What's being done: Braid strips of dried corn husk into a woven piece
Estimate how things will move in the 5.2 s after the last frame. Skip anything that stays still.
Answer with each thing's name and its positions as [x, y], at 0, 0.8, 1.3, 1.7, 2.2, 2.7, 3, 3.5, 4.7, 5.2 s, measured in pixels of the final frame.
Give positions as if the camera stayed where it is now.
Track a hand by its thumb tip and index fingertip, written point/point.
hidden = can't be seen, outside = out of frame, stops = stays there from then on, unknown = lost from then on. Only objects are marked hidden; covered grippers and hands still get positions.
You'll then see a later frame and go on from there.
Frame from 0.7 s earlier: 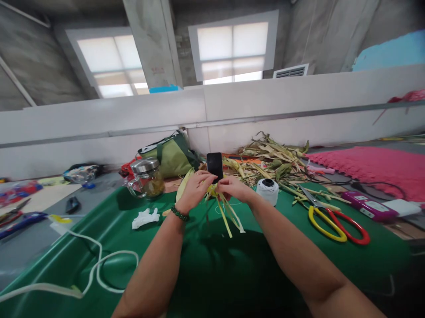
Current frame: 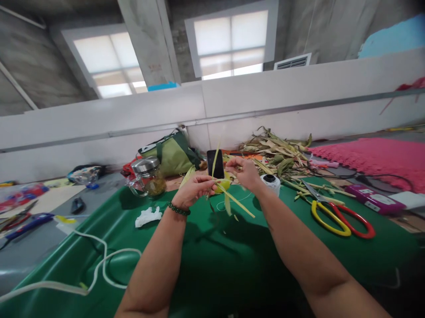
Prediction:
braid of pale corn husk strips: [218, 183] [213, 178] [219, 179] [216, 179] [220, 182] [223, 171] [213, 172] [217, 177] [220, 181] [218, 180]
left hand: [218, 183]/[217, 183] [216, 174]/[213, 173] [229, 186]/[223, 189] [217, 179]/[216, 180] [220, 179]/[220, 182] [225, 178]/[224, 187] [214, 170]/[213, 175] [225, 180]/[221, 181] [225, 179]/[224, 181] [227, 188]/[225, 190]
right hand: [226, 166]/[228, 167] [214, 177]/[222, 183] [216, 173]/[219, 177] [219, 178]/[221, 182] [219, 175]/[222, 180] [223, 161]/[225, 170] [213, 174]/[217, 181] [216, 174]/[214, 175] [217, 167]/[226, 179] [215, 174]/[218, 174]

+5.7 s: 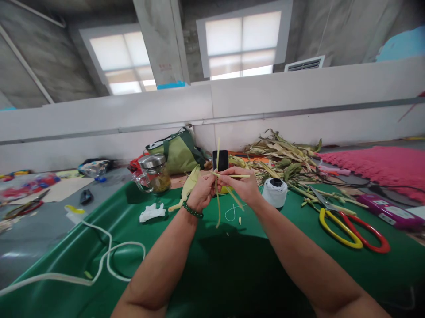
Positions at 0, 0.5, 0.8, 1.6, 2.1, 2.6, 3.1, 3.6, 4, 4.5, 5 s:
left hand: [221, 171]/[221, 179] [221, 171]/[221, 175] [221, 172]/[224, 169] [214, 171]/[216, 168] [221, 178]/[222, 175] [226, 180]/[227, 180] [214, 175]/[216, 172] [216, 176]/[216, 174] [211, 174]/[212, 172] [213, 177]/[215, 176] [217, 180]/[216, 179]
right hand: [219, 175]/[220, 177] [220, 177]/[219, 176] [222, 175]/[219, 176] [221, 181]/[213, 183] [207, 195]/[210, 198] [223, 168]/[227, 177] [215, 190]/[220, 186] [222, 189]/[220, 187] [229, 190]/[221, 183] [219, 187]/[219, 190] [215, 191]/[217, 193]

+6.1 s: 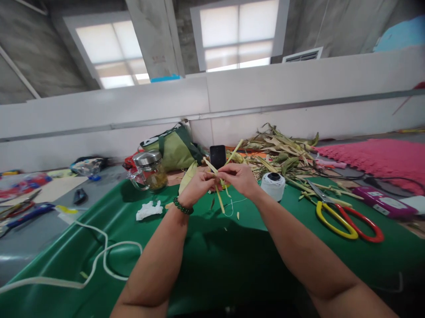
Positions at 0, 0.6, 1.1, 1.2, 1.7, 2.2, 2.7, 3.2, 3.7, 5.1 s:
left hand: [222, 179]/[224, 185] [222, 172]/[221, 181] [219, 175]/[217, 186] [219, 174]/[217, 187] [219, 174]/[215, 186] [221, 177]/[218, 189] [216, 175]/[216, 186] [214, 176]/[215, 186] [215, 175]/[210, 185] [216, 176]/[216, 185]
right hand: [216, 175]/[215, 175] [220, 172]/[216, 173] [229, 157]/[221, 161] [224, 163]/[220, 171] [216, 172]/[222, 177] [216, 172]/[225, 176] [222, 174]/[223, 177] [219, 174]/[222, 179] [217, 173]/[219, 176] [216, 173]/[218, 176]

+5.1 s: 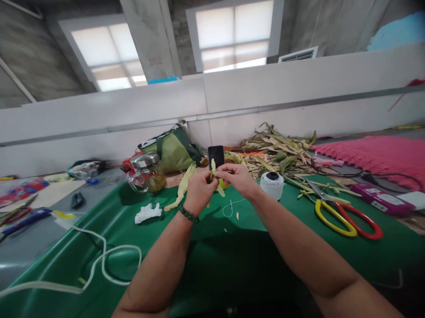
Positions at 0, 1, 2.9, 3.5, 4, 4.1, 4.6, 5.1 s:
braid of pale corn husk strips: [214, 174] [214, 175] [220, 180] [229, 185] [214, 172] [214, 171] [211, 171] [221, 175]
left hand: [215, 177]/[215, 185] [217, 179]/[214, 187] [228, 185]/[227, 193] [236, 193]/[234, 202] [220, 171]/[220, 180] [220, 170]/[217, 180] [217, 167]/[216, 171] [227, 182]/[220, 161]
right hand: [215, 173]/[217, 176] [217, 175]/[218, 179] [224, 170]/[220, 163] [233, 153]/[235, 159] [218, 174]/[223, 177] [218, 174]/[225, 180] [229, 167]/[236, 177] [218, 182]/[225, 184]

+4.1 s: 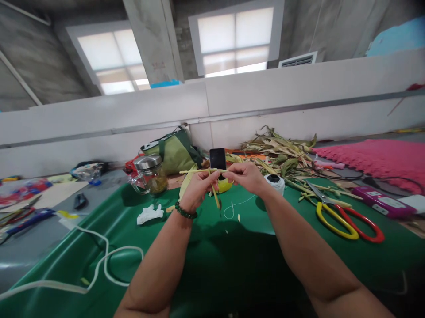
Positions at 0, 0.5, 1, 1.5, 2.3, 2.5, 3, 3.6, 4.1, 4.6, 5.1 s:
braid of pale corn husk strips: [216, 173] [213, 173] [223, 177] [223, 173] [224, 173] [223, 172] [226, 171] [221, 180] [223, 181] [218, 181] [217, 183]
left hand: [222, 172]/[219, 181] [219, 169]/[218, 173] [229, 184]/[222, 163] [225, 183]/[218, 162] [222, 175]/[217, 169] [219, 170]/[215, 174] [212, 171]/[213, 173] [222, 183]/[224, 180] [228, 184]/[229, 188] [223, 179]/[221, 184] [223, 179]/[217, 187]
right hand: [220, 176]/[227, 182] [231, 169]/[238, 179] [220, 184]/[227, 186] [221, 176]/[225, 177] [221, 176]/[229, 178] [221, 176]/[228, 179] [227, 165]/[230, 169] [218, 172]/[227, 180] [220, 168]/[227, 178] [218, 185]/[223, 186] [221, 182]/[222, 184]

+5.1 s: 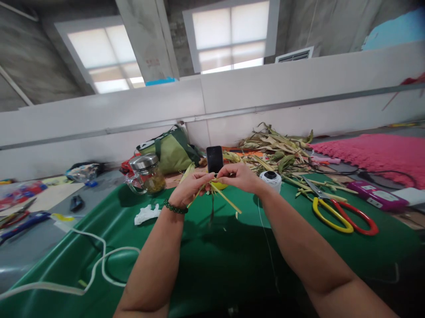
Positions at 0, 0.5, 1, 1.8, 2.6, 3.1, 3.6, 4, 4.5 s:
braid of pale corn husk strips: [213, 181] [208, 176] [207, 173] [209, 175] [208, 175] [207, 174] [217, 175] [217, 177] [213, 180]
left hand: [219, 177]/[213, 185] [216, 173]/[209, 180] [210, 168]/[208, 171] [215, 171]/[211, 175] [213, 169]/[211, 173] [212, 168]/[208, 171] [221, 181]/[222, 185] [223, 178]/[221, 181] [218, 179]/[213, 186]
right hand: [217, 180]/[218, 182] [225, 162]/[226, 168] [214, 175]/[218, 177] [223, 166]/[222, 171] [210, 183]/[214, 191] [208, 184]/[216, 191] [214, 169]/[216, 173] [214, 168]/[215, 173] [220, 180]/[221, 184]

